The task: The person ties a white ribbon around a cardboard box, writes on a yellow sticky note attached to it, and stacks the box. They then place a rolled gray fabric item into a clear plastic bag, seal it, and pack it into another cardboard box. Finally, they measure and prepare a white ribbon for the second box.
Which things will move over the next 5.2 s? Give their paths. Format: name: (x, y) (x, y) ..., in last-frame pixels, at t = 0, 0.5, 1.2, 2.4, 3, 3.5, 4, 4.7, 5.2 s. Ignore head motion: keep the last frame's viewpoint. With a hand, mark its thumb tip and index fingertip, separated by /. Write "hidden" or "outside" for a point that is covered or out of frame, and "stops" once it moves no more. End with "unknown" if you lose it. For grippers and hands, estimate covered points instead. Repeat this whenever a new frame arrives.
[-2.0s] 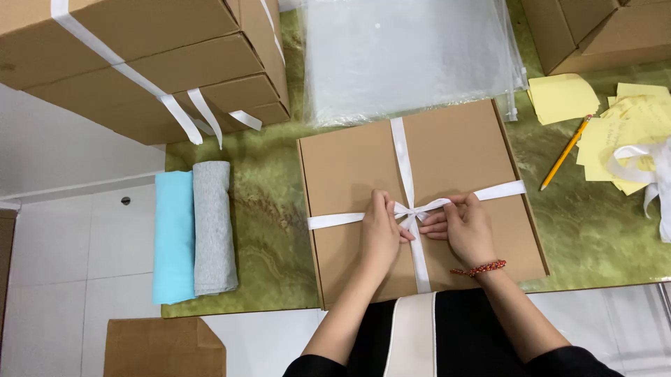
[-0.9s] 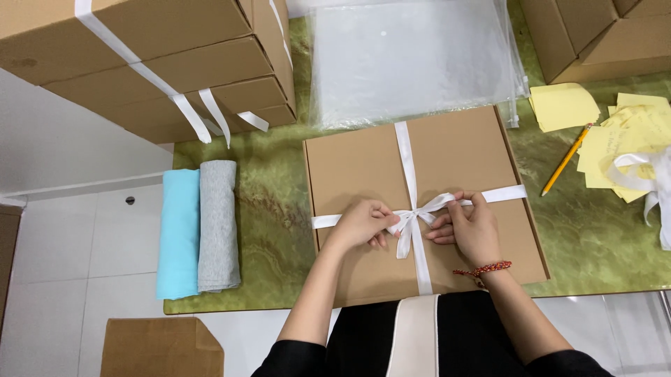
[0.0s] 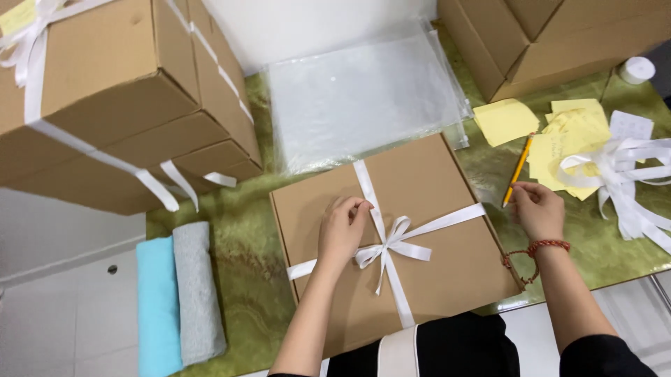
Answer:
yellow pencil: (518, 171) (529, 144) (539, 151) (537, 180) (537, 180) (537, 180) (530, 169) (528, 170) (519, 140)
yellow sticky note: (506, 121) (506, 121) (506, 121) (513, 123) (515, 122) (525, 135) (417, 169) (414, 170) (410, 171)
left hand: (364, 206)/(371, 212) (452, 156)/(454, 154) (495, 133)/(495, 135) (492, 131)/(488, 135) (499, 133)/(495, 135) (511, 136)/(511, 141) (392, 190)/(403, 178) (387, 199)/(395, 178) (388, 198)/(390, 183)
right hand: (517, 189)/(511, 187) (490, 156)/(494, 146) (488, 159)/(500, 143) (489, 153)/(508, 134) (502, 143)/(505, 146) (484, 133)/(507, 121) (517, 179)/(530, 173) (520, 182)/(522, 199) (477, 158)/(485, 159)

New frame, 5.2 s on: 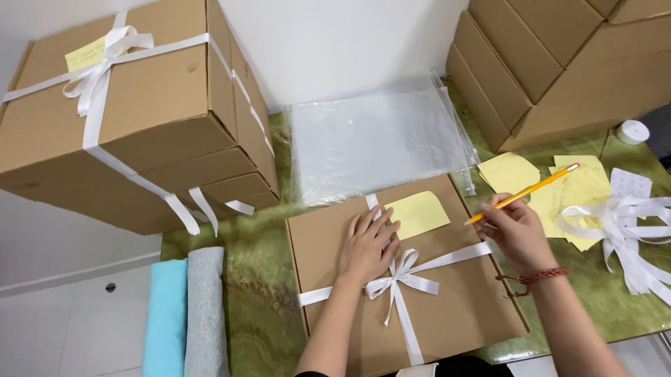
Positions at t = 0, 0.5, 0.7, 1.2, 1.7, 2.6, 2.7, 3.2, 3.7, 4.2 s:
yellow pencil: (522, 194) (444, 203) (443, 205) (440, 204) (440, 205) (448, 203) (448, 201) (453, 200) (458, 205) (454, 209)
right hand: (482, 207)/(490, 209) (397, 199)/(399, 193) (398, 202)/(398, 196) (400, 214)/(397, 211) (400, 213)/(397, 209) (405, 213)/(402, 209) (405, 211)/(402, 209) (410, 208)/(408, 207) (407, 205)/(405, 199) (408, 215)/(405, 210)

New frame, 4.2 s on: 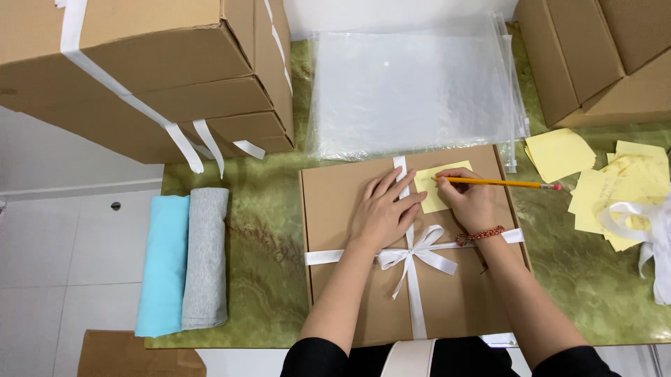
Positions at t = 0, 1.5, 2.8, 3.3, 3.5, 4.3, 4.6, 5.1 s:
yellow pencil: (496, 182) (505, 186) (510, 169) (513, 171) (513, 172) (522, 171) stops
right hand: (440, 181)/(438, 174) (445, 175)/(446, 166) (453, 178)/(450, 175) (455, 173)/(453, 169) (455, 173)/(453, 169) (460, 173)/(460, 168) stops

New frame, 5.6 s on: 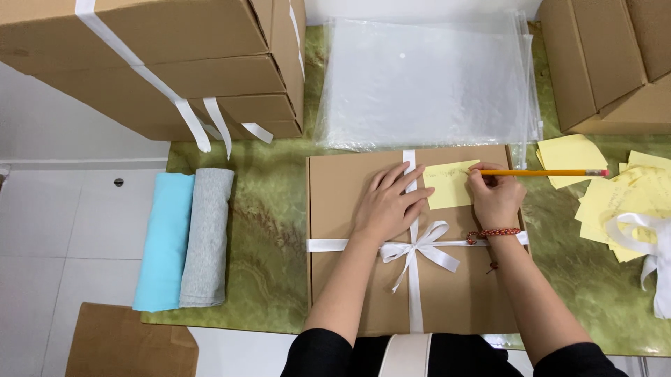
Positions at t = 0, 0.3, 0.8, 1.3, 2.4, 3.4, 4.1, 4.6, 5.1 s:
yellow pencil: (538, 172) (541, 176) (538, 182) (541, 182) (562, 182) (498, 180) (508, 174) (572, 196) (562, 188)
right hand: (474, 173)/(472, 169) (477, 171)/(475, 168) (479, 172)/(477, 166) (480, 173)/(480, 168) (495, 161)/(494, 158) (441, 178)/(438, 173) (446, 181)/(443, 179) (502, 176)/(502, 170) (498, 172)/(499, 165)

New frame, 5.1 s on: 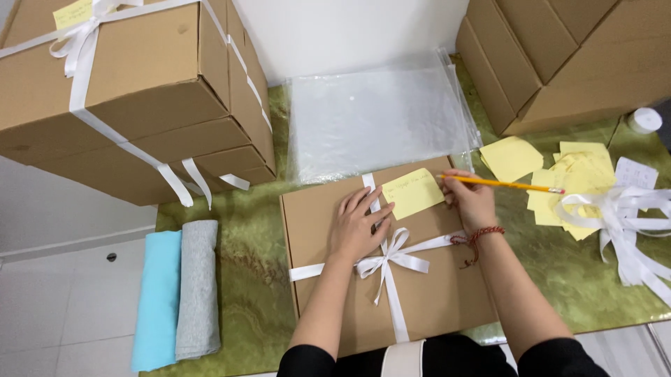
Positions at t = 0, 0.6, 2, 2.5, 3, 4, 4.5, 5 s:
yellow pencil: (500, 183) (457, 181) (454, 182) (454, 182) (452, 183) (460, 175) (458, 177) (470, 174)
right hand: (446, 179)/(446, 173) (409, 190)/(406, 182) (409, 192)/(404, 186) (408, 189)/(403, 185) (407, 190)/(403, 186) (414, 189)/(410, 187) (413, 190)/(409, 187) (422, 185)/(418, 183)

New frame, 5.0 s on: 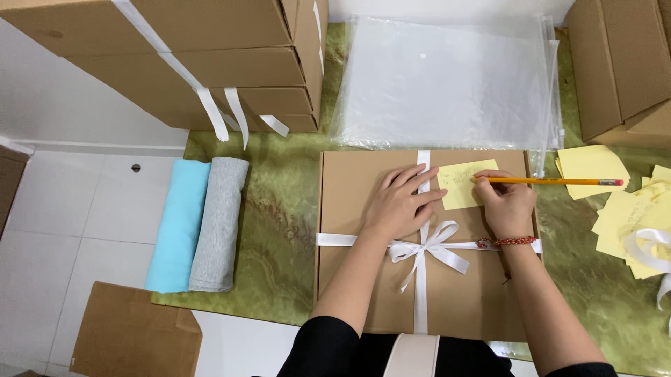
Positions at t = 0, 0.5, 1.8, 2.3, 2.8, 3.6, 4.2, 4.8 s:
yellow pencil: (546, 181) (539, 185) (550, 184) (564, 185) (559, 195) (556, 190) (561, 190) (562, 194)
right hand: (482, 180)/(478, 176) (478, 182)/(474, 178) (489, 179)/(484, 175) (498, 176)/(495, 172) (490, 175)/(496, 167) (491, 181)/(490, 177) (499, 181)/(497, 177) (501, 179)/(498, 174)

